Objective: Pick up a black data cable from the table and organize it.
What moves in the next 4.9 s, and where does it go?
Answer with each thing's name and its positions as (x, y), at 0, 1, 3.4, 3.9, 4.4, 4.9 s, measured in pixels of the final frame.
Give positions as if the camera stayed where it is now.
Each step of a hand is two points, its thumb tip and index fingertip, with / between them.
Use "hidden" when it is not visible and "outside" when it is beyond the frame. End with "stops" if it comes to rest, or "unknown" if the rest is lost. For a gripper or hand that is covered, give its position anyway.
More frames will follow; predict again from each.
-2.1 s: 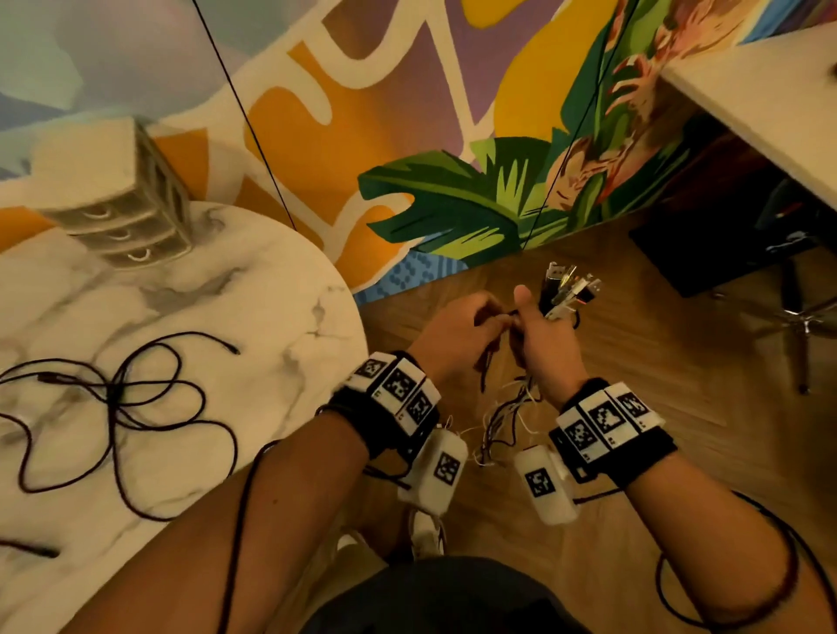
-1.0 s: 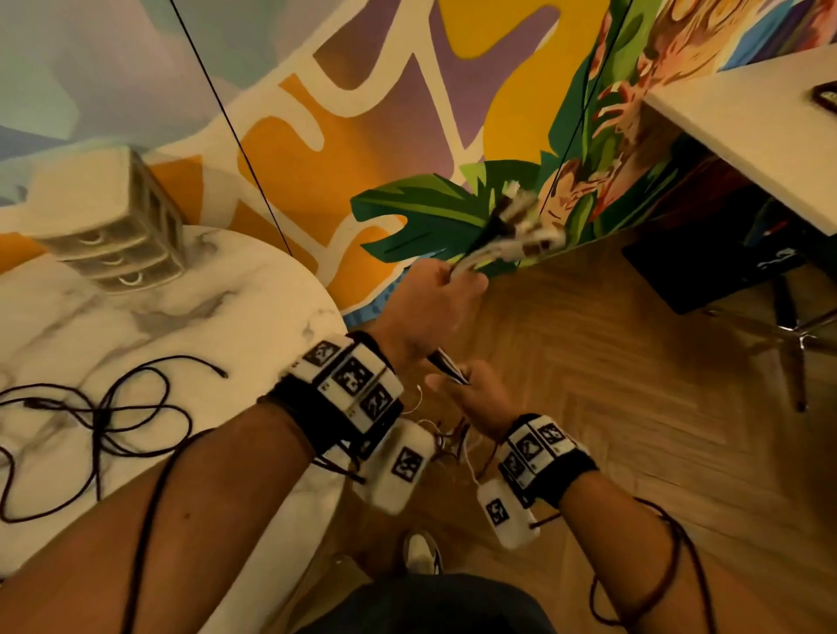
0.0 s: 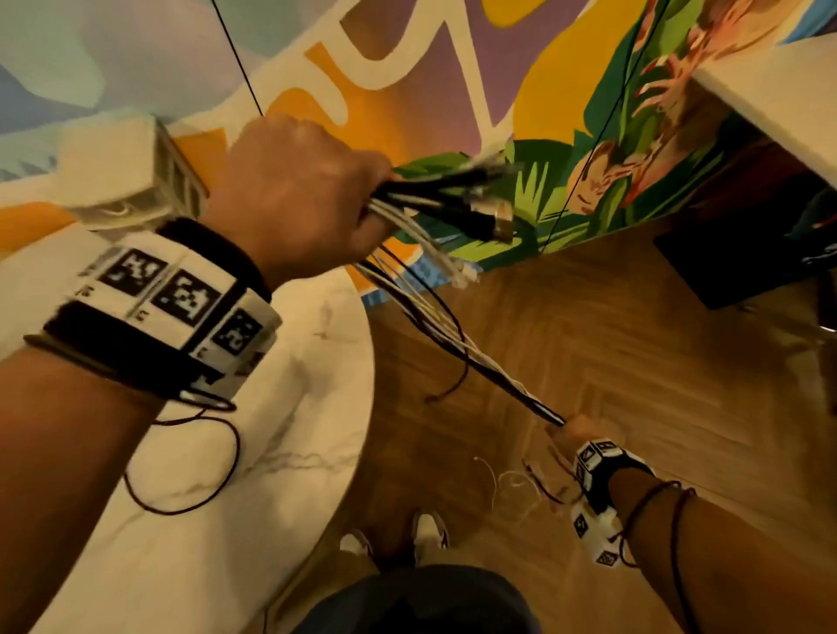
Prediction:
bundle of black and white cables: (412, 216) (452, 225) hidden (304, 381) (288, 420) (284, 418)
black data cable: (229, 471) (229, 471) (229, 471) (149, 438) (135, 455) (134, 461)
left hand: (391, 190)/(355, 205) (451, 208)/(426, 236) (319, 346)/(323, 302) (198, 528)/(215, 501) (220, 526)/(225, 507) (248, 489)/(240, 484)
right hand: (545, 430)/(558, 438) (512, 446)/(522, 449) unknown

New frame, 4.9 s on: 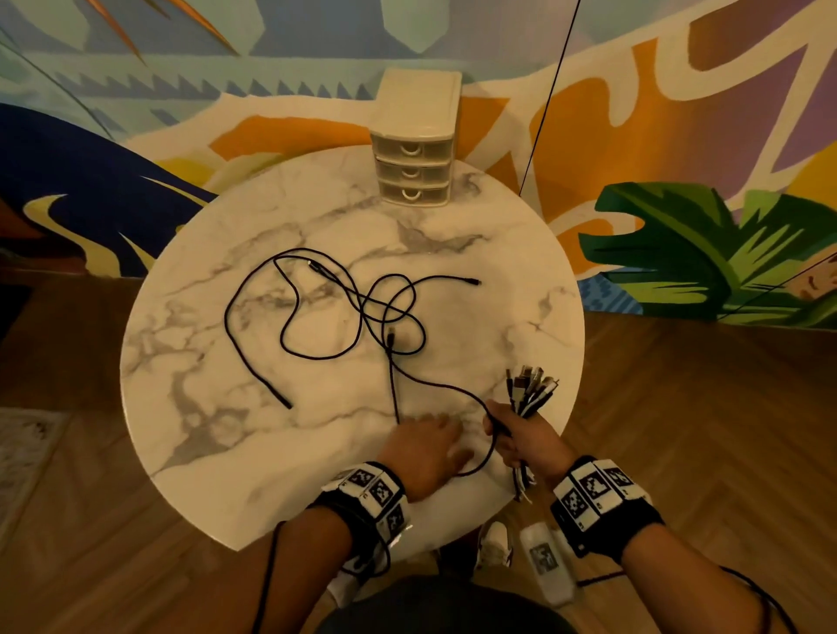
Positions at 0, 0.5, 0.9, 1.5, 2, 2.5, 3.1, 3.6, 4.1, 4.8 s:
bundle of black and white cables: (526, 396) (535, 395) (511, 375) (526, 370) (572, 378) (717, 376) (625, 366) (727, 353) (836, 401) outside
black data cable: (432, 383) (447, 389) (429, 381) (416, 353) (460, 379) (454, 391) (493, 383) (549, 345) (767, 441) outside
left hand: (469, 443)/(453, 433) (391, 415)/(364, 421) (425, 404)/(429, 418) (476, 350)/(479, 357) (557, 358)/(564, 351) (411, 395)/(409, 405) (531, 401)/(525, 391) (414, 403)/(404, 440) (646, 458)/(629, 432) (741, 457)/(728, 419)
right hand: (490, 395)/(489, 431) (501, 395)/(494, 426) (476, 367)/(455, 391) (477, 369)/(467, 401) (505, 377)/(500, 404) (661, 331)/(650, 376) (568, 348)/(531, 372) (688, 314)/(635, 340) (775, 359)/(722, 392) outside/(768, 385)

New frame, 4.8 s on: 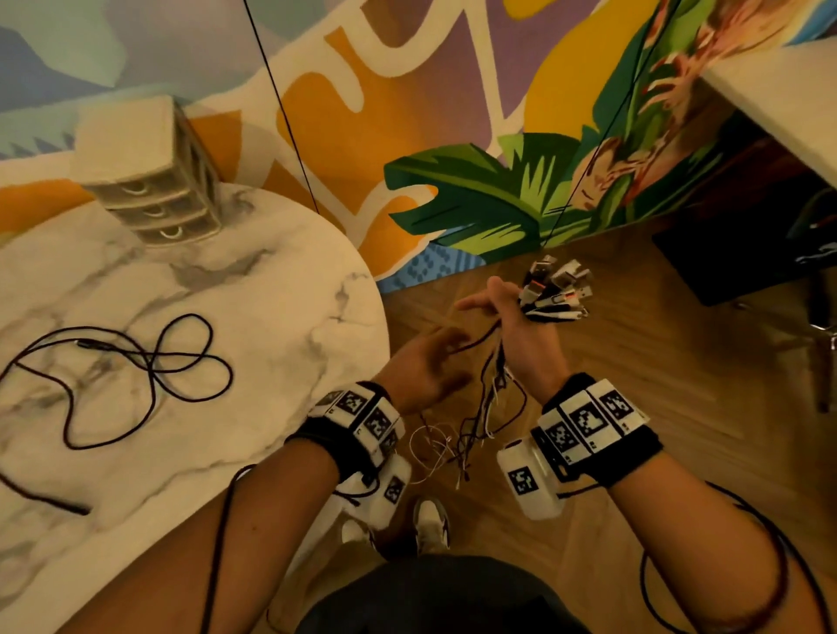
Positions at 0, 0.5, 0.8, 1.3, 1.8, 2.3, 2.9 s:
bundle of black and white cables: (543, 298) (568, 257) (549, 232) (511, 271) (518, 243) (480, 141) (457, 150)
left hand: (479, 372)/(472, 343) (536, 290)/(552, 285) (536, 251)/(526, 278) (540, 239)/(493, 243) (517, 259)/(491, 277) (480, 122)/(473, 130) (454, 135)/(456, 135)
right hand: (499, 277)/(463, 307) (509, 251)/(475, 260) (452, 358)/(477, 381) (483, 374)/(492, 384) (472, 279)/(479, 283) (469, 355)/(476, 367) (470, 374)/(475, 378)

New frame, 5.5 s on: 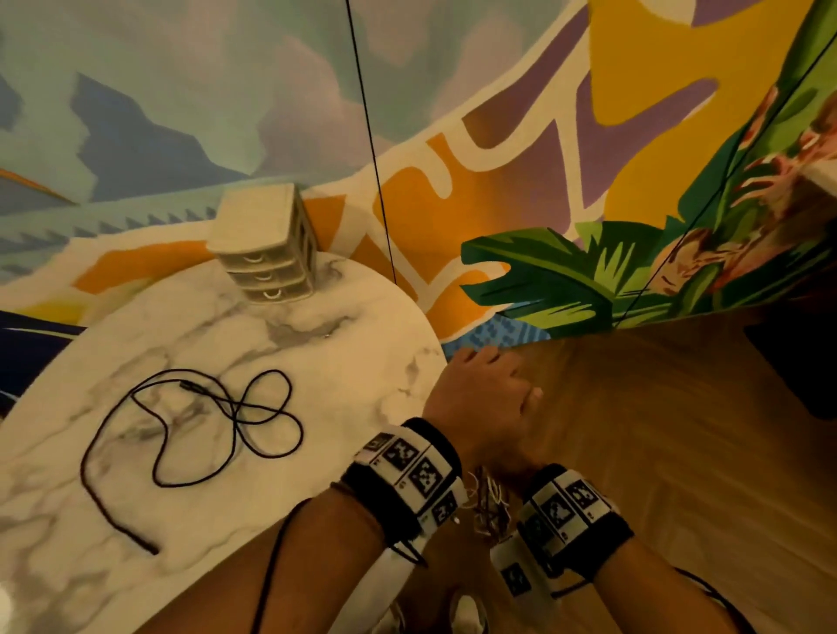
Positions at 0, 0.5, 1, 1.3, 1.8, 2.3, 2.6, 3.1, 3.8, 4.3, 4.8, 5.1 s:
bundle of black and white cables: hidden hidden (432, 522) (425, 439) (405, 442) (399, 449) (395, 466) (433, 464) (530, 420) (464, 416) (574, 390) (437, 435)
black data cable: (183, 416) (183, 416) (183, 416) (183, 416) (183, 452) (187, 456) (193, 461) (248, 465) (272, 411) (293, 483) (297, 343) (188, 541)
left hand: (538, 387)/(515, 389) (474, 377)/(456, 377) (451, 426)/(441, 419) (256, 425)/(242, 413) (239, 500)/(248, 500) (178, 550)/(190, 531) (339, 477)/(341, 476) (400, 451)/(414, 440) (220, 399)/(219, 426) (379, 473)/(373, 477) (215, 354)/(221, 375) (383, 415)/(383, 411)

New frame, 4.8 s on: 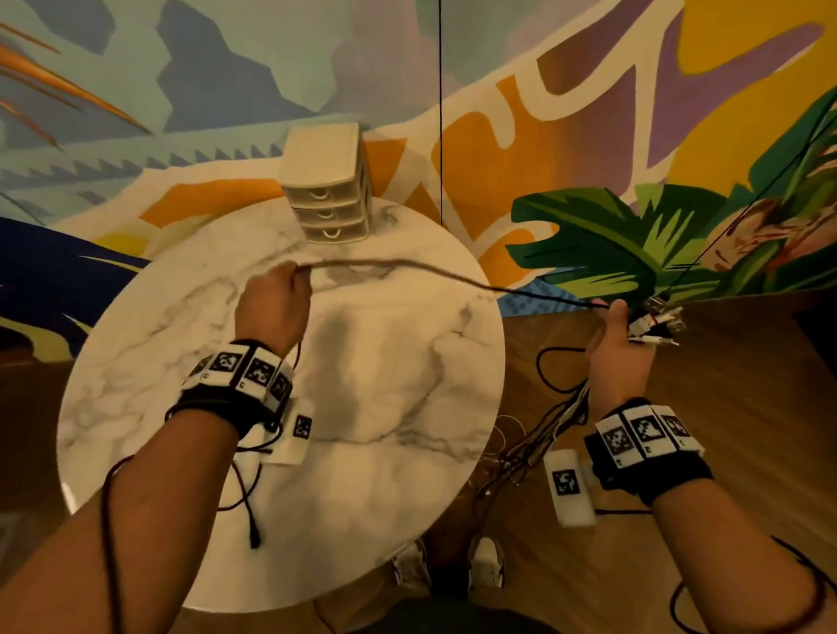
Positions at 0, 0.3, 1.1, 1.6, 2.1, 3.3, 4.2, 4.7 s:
bundle of black and white cables: (647, 327) (517, 353) (622, 350) (656, 365) (541, 296) (812, 379) (802, 383) (824, 313)
black data cable: (379, 264) (291, 421) (400, 253) (425, 277) (497, 329) (691, 401) hidden hidden
left hand: (305, 269)/(307, 290) (463, 333)/(460, 332) (298, 204)/(324, 222) (344, 281)/(344, 328) (483, 339)/(468, 358) (540, 409)/(531, 395) (542, 394)/(531, 380) (789, 375)/(802, 354)
right hand: (618, 297)/(599, 312) (485, 339)/(476, 363) (598, 324)/(579, 356) (633, 335)/(600, 348) (503, 295)/(490, 311) (758, 353)/(734, 369) (752, 359)/(731, 398) (780, 281)/(755, 291)

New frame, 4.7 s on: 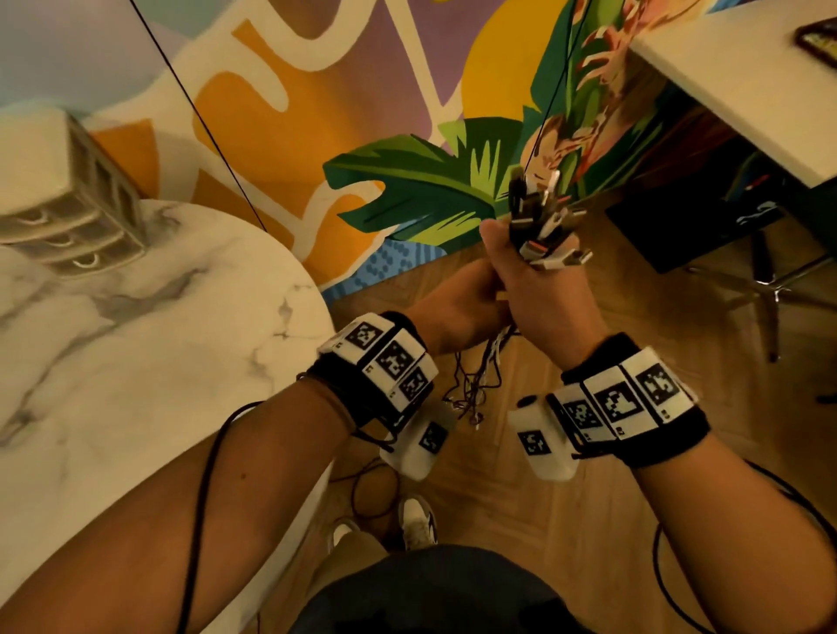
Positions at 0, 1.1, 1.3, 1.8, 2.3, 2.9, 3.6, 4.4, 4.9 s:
bundle of black and white cables: (539, 238) (418, 226) (445, 186) (419, 32) (397, 118) (393, 210) (348, 205) (262, 291) (275, 404)
left hand: (532, 303)/(540, 279) (412, 232)/(400, 255) (469, 195)/(431, 221) outside (386, 89)/(387, 93) (377, 213)/(382, 218) (376, 209)/(361, 243) (296, 293)/(296, 304) (264, 294)/(272, 288)
right hand: (488, 219)/(486, 230) (429, 276)/(436, 295) (430, 232)/(432, 236) (449, 294)/(455, 308) (440, 338)/(449, 342) (419, 258)/(421, 278) (338, 309)/(350, 319) (172, 220)/(185, 247) (118, 259)/(165, 286)

